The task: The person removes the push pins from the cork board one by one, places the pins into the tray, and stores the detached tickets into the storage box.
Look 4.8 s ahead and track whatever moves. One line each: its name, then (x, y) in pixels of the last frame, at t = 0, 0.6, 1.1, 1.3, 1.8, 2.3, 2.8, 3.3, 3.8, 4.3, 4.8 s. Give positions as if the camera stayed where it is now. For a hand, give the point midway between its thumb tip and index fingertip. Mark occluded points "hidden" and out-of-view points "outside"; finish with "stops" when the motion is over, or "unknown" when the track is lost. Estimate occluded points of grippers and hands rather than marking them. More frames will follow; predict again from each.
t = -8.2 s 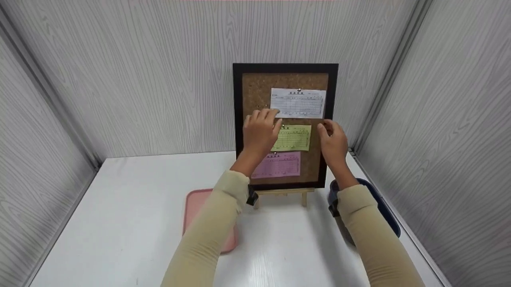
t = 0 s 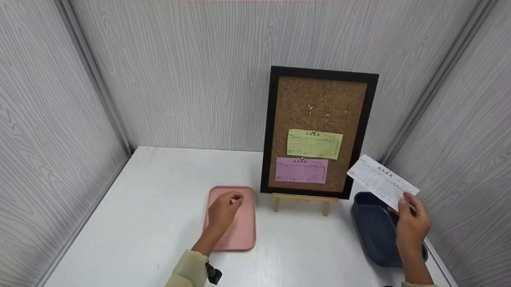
white paper ticket: (382, 183) (392, 214) (387, 222) (386, 224) (384, 225) (375, 229) (375, 229) (375, 229) hidden hidden hidden
small metal push pin: (242, 199) (233, 211) (234, 213) (235, 214) stops
left hand: (239, 194) (232, 206) (232, 210) (232, 211) (233, 211) (233, 196) (246, 160) (280, 144) (308, 131) stops
right hand: (399, 191) (406, 222) (398, 225) (395, 224) (403, 226) (406, 222) (384, 196) (361, 170) (341, 148) (334, 143) (332, 143)

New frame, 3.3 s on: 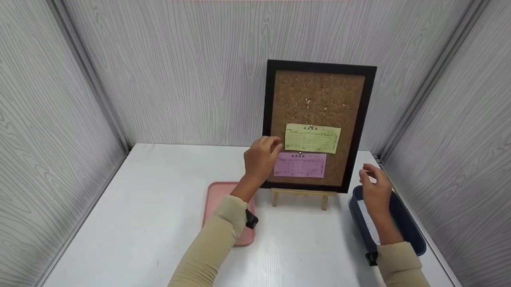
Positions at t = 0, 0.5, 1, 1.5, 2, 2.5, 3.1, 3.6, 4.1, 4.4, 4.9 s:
left hand: (278, 139) (306, 125) stops
right hand: (359, 164) (339, 142) (332, 137) stops

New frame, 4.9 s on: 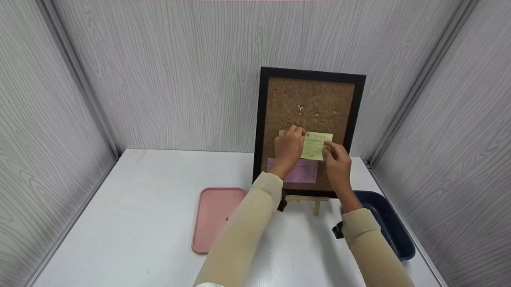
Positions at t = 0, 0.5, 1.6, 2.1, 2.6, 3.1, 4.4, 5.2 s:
yellow-green paper ticket: (307, 145) (305, 147) (329, 164) (350, 181) (364, 199) (376, 218) (369, 227) (369, 227)
small metal push pin: (304, 132) (300, 139) (272, 174) (254, 193) (235, 204) (223, 211) (223, 221) (223, 221)
left hand: (301, 130) (298, 136) (269, 170) (252, 187) (233, 199) (222, 205) (220, 205) (243, 179)
right hand: (321, 142) (321, 143) (345, 162) (367, 180) (382, 201) (391, 215) (393, 215) (355, 190)

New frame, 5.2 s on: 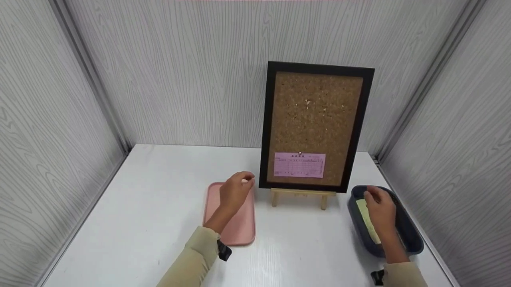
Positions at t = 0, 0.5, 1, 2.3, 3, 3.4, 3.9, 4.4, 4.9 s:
left hand: (251, 174) (271, 166) (285, 154) (296, 151) stops
right hand: (363, 185) (341, 175) (328, 164) (320, 158) (318, 160) stops

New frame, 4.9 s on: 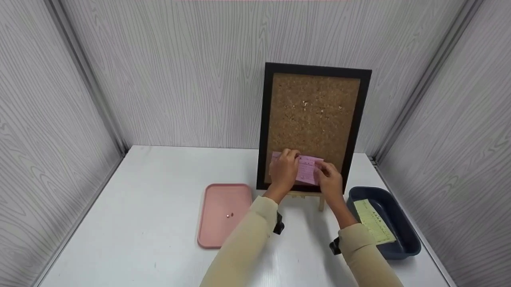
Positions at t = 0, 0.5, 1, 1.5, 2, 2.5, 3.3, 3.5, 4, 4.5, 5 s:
pink paper ticket: (299, 168) (299, 168) (299, 168) (300, 168) (298, 169) (298, 169) (317, 175) (327, 180) (354, 191) (370, 199) (383, 210)
small metal push pin: (298, 155) (298, 155) (298, 156) (298, 158) (296, 160) (291, 164) (263, 185) (254, 195) (235, 204) (225, 214) (222, 217)
left hand: (296, 151) (296, 151) (295, 151) (296, 153) (294, 156) (288, 158) (259, 179) (252, 189) (232, 199) (222, 210) (220, 214)
right hand: (312, 161) (314, 161) (314, 161) (315, 160) (314, 161) (315, 161) (337, 170) (349, 176) (375, 191) (391, 202) (403, 212)

